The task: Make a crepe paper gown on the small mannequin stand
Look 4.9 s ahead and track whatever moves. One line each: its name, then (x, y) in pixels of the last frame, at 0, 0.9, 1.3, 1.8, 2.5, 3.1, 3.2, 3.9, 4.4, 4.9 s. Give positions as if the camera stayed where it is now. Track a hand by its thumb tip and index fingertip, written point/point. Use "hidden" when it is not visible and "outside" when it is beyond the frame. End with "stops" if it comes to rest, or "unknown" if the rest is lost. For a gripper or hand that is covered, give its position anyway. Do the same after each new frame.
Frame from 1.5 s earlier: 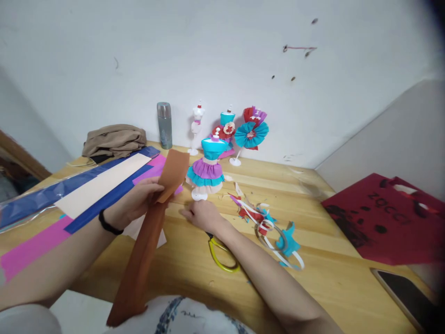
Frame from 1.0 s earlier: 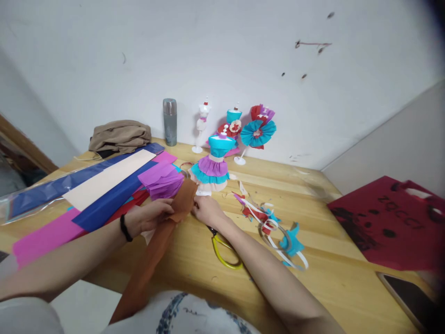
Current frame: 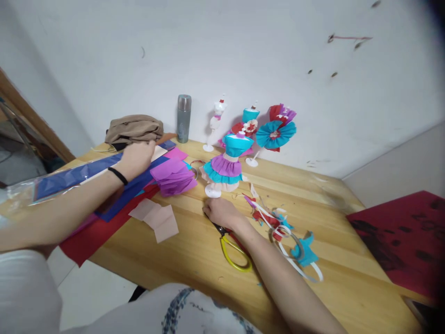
brown crepe paper strip: (165, 146) (130, 178) stops
large purple crepe paper piece: (174, 176) (166, 145) (171, 141) (164, 161) (165, 159) (155, 156) (155, 157) (157, 159) (153, 151) (165, 162)
cream crepe paper strip: (157, 153) (121, 168) stops
small purple crepe paper scrap: hidden hidden hidden hidden hidden hidden hidden hidden (168, 160) (170, 174)
left hand: (156, 155)/(157, 152) (156, 147)/(156, 148) (164, 148)/(166, 145) (166, 173)/(156, 165) (165, 169)/(162, 160) (152, 157)/(153, 159) (153, 157)/(154, 160) (150, 159)/(153, 160) (148, 154)/(149, 151) (161, 169)/(161, 163)

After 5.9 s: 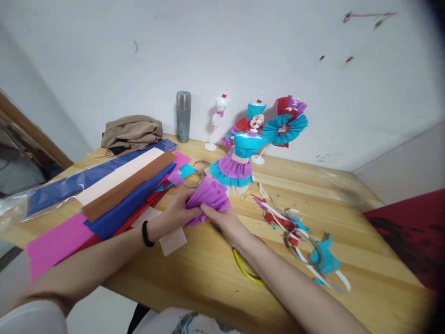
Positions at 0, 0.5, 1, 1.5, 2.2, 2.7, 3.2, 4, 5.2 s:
brown crepe paper strip: (129, 186) (129, 186) (129, 186) (129, 186) (143, 167) hidden hidden hidden hidden
large purple crepe paper piece: (207, 199) (212, 212) (210, 215) (207, 229) (206, 220) (158, 178) (178, 181) (173, 204) (165, 197)
pale pink folded paper scrap: (171, 238) (170, 234) (188, 213) (197, 222) (202, 223) (186, 205) (174, 193) hidden hidden
dark blue crepe paper strip: (129, 205) (129, 205) (129, 205) (129, 205) (110, 201) (101, 189) (101, 190) (144, 153) (146, 148)
bright pink crepe paper strip: (61, 243) (61, 243) (61, 243) (61, 243) (129, 186) (126, 175) (124, 177) (128, 174) (133, 159)
cream crepe paper strip: (118, 176) (118, 176) (118, 176) (118, 176) (142, 159) (140, 157) (137, 155) (143, 152) (149, 164)
small teal crepe paper scrap: hidden hidden hidden hidden (148, 186) (148, 186) (148, 186) (160, 211) (156, 198)
left hand: (211, 212)/(209, 208) (173, 220)/(157, 226) (189, 207)/(174, 217) (195, 216)/(188, 227) (135, 178)/(133, 180) (128, 169)/(122, 171) (129, 170)/(125, 171) (132, 166)/(132, 168) (128, 158)/(130, 159)
right hand: (199, 203)/(196, 200) (205, 200)/(208, 196) (203, 207)/(199, 201) (194, 217)/(192, 209) (186, 221)/(186, 207) (164, 181)/(158, 176) (166, 180)/(168, 179) (178, 212)/(170, 208) (172, 202)/(163, 193)

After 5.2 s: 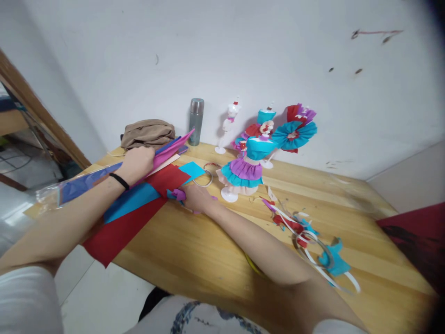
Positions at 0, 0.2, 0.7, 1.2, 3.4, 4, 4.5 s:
large purple crepe paper piece: (179, 195) (178, 188) (202, 193) (211, 204) (228, 211) (237, 211) (244, 213)
pale pink folded paper scrap: hidden hidden hidden (196, 208) (199, 220) stops
dark blue crepe paper strip: (164, 148) (167, 167) (171, 175) (162, 186) stops
bright pink crepe paper strip: (163, 156) (171, 165) (141, 194) stops
cream crepe paper strip: (165, 163) (159, 167) (139, 180) stops
small teal crepe paper scrap: (171, 195) (170, 188) (184, 190) (190, 186) (183, 185) stops
left hand: (148, 157)/(149, 158) (158, 170)/(158, 171) (175, 192)/(170, 188) (202, 193)/(201, 185) unknown
right hand: (185, 200)/(177, 191) (183, 193)/(177, 188) (186, 185)/(188, 184) (199, 183)/(196, 185) (240, 190)/(238, 195) (259, 186)/(256, 195) (254, 193)/(255, 202)

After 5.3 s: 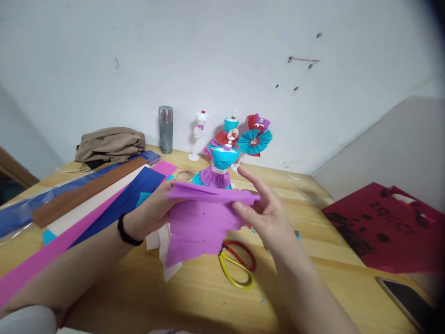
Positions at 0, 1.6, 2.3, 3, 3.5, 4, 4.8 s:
large purple crepe paper piece: (204, 221) (202, 212) (198, 216) (202, 209) (190, 212) (83, 194) (179, 246)
left hand: (204, 192)/(203, 190) (195, 183)/(198, 187) (194, 183)/(202, 181) (196, 191)/(198, 176) (186, 191)/(190, 185) (109, 160)/(122, 157) (188, 213)/(204, 199)
right hand: (236, 202)/(235, 172) (229, 193)/(230, 191) (229, 204)/(213, 198) (220, 202)/(229, 206) (221, 207)/(210, 200) (208, 212)/(197, 207) (180, 238)/(180, 238)

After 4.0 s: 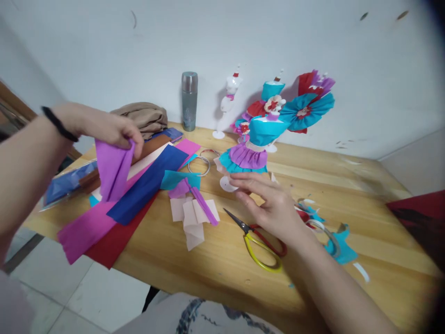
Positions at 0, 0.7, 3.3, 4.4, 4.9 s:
large purple crepe paper piece: (113, 167) (205, 228) (163, 162) (151, 158) (140, 167)
left hand: (133, 133)/(145, 131) (217, 191)/(237, 178) (160, 168)/(152, 175) (153, 172)/(151, 171) (179, 203)/(172, 210)
right hand: (239, 193)/(226, 187) (208, 216)/(207, 216) (218, 203)/(215, 197) (207, 226)/(199, 232) (210, 219)/(197, 219)

